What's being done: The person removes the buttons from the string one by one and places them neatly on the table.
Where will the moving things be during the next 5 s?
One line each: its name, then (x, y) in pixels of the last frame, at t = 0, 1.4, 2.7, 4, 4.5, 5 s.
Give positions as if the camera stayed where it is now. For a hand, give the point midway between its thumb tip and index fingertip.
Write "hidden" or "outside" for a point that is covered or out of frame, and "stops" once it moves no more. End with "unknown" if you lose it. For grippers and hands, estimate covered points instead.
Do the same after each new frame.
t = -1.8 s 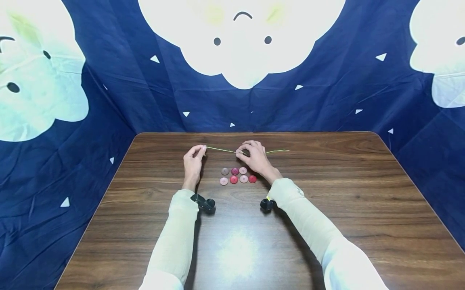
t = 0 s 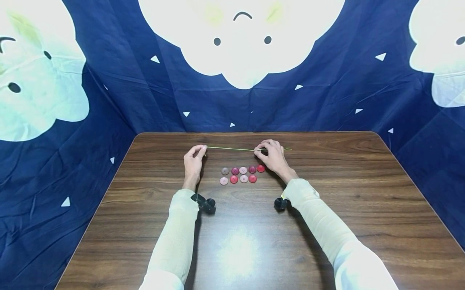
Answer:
pale pink button: (256, 151) (266, 150) (278, 149) (289, 149) (292, 149) (294, 149)
right hand: (251, 151) (261, 149) (273, 149) (286, 148) (289, 148) (292, 148)

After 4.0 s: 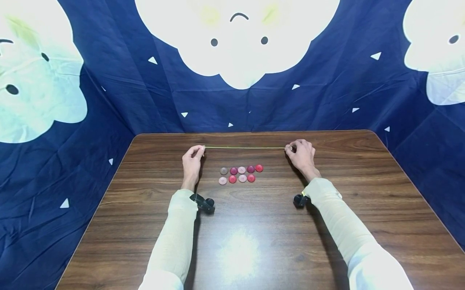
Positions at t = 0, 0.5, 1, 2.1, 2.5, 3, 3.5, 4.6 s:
thin green string: (242, 147) (242, 148) (242, 147) (243, 147) (223, 155) stops
pale pink button: (287, 148) (290, 148) (292, 148) (295, 148) (296, 148) (288, 150) (267, 166) (261, 179)
right hand: (284, 147) (287, 147) (289, 147) (292, 147) (294, 147) (284, 150) (260, 166) (253, 179)

